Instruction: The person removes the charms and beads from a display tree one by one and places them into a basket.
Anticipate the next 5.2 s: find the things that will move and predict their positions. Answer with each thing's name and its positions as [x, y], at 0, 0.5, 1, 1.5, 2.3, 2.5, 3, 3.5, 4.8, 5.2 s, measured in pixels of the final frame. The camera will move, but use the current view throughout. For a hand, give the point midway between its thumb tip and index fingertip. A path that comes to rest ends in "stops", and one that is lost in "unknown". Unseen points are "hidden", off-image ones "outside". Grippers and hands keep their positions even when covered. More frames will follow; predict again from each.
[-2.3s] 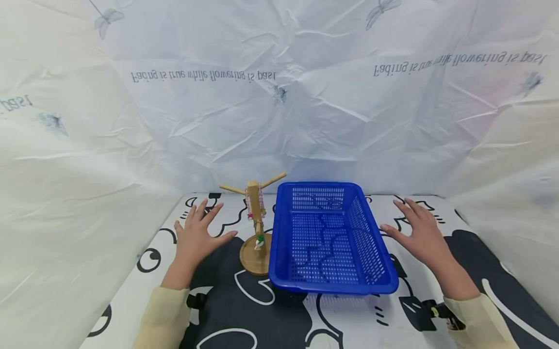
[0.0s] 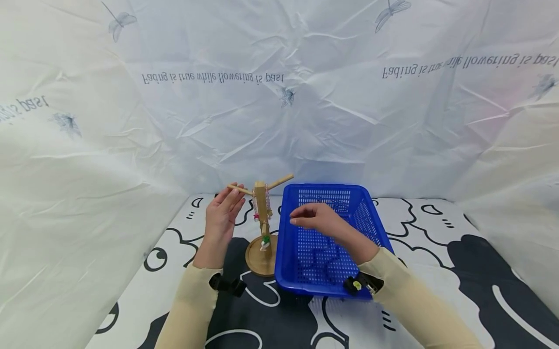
right hand: [293, 221] [285, 221] [278, 222] [273, 223] [270, 226] [271, 225] [271, 227] [271, 229] [272, 233] [271, 236]

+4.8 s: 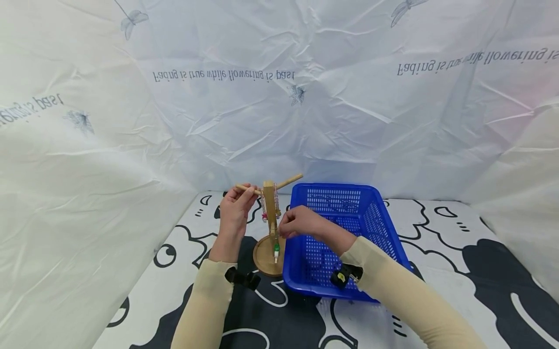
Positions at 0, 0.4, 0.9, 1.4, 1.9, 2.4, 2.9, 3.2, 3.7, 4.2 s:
green and white keychain charm: [277, 248] [276, 252] [275, 253] [276, 250] [286, 242] [299, 238] [301, 242] [306, 247] [309, 254] [312, 251]
right hand: [281, 233] [279, 236] [278, 238] [279, 235] [289, 227] [304, 224] [307, 229] [310, 235] [315, 242] [319, 240]

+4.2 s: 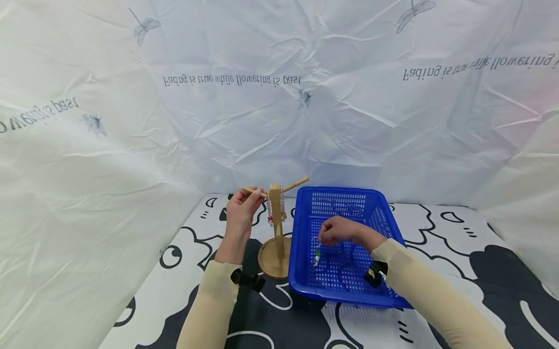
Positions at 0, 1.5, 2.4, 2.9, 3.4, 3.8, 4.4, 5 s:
green and white keychain charm: [317, 254] [321, 246] [327, 244] stops
right hand: [324, 243] [337, 230] [341, 233] [340, 233] [339, 235] [339, 235] [339, 236] [339, 225]

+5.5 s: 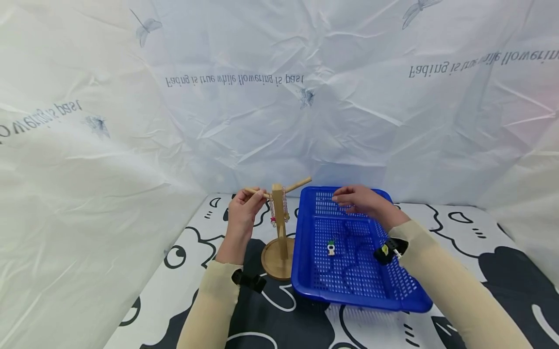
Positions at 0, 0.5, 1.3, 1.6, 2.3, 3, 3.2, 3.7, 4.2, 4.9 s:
left hand: [262, 191] [262, 191] [262, 192] [261, 191] [265, 186] [275, 184] [278, 183] [281, 184] [268, 181] [255, 207]
right hand: [337, 197] [324, 185] [311, 179] [310, 179] [312, 190] [297, 206] [288, 209] [278, 212] stops

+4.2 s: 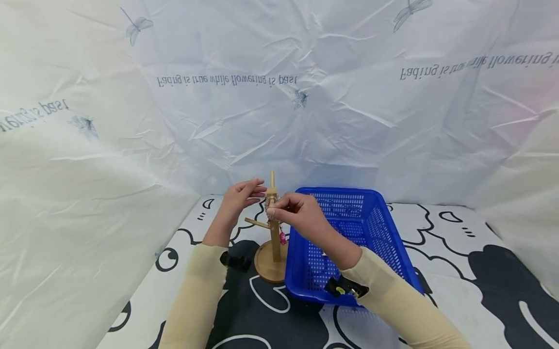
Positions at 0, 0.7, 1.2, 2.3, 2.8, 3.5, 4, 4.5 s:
left hand: [261, 181] [249, 208] [258, 218] stops
right hand: [271, 213] [272, 214] [273, 214] [273, 213] [274, 206] [284, 200] [279, 201] [278, 202]

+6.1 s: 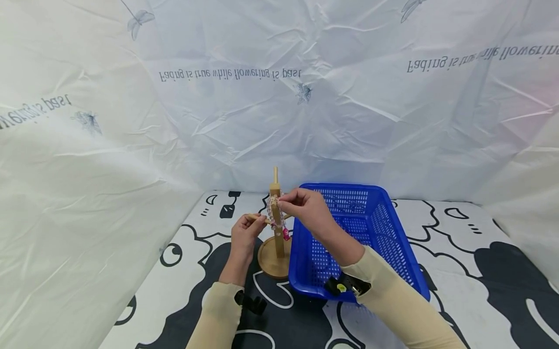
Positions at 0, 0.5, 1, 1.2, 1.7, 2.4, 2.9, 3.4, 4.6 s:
pale pink bead bracelet: [275, 213] [275, 216] [275, 220] [275, 222] [290, 229] [316, 224] stops
right hand: [280, 204] [280, 207] [279, 209] [279, 210] [292, 220] [320, 214] [324, 216] [322, 219] [323, 214]

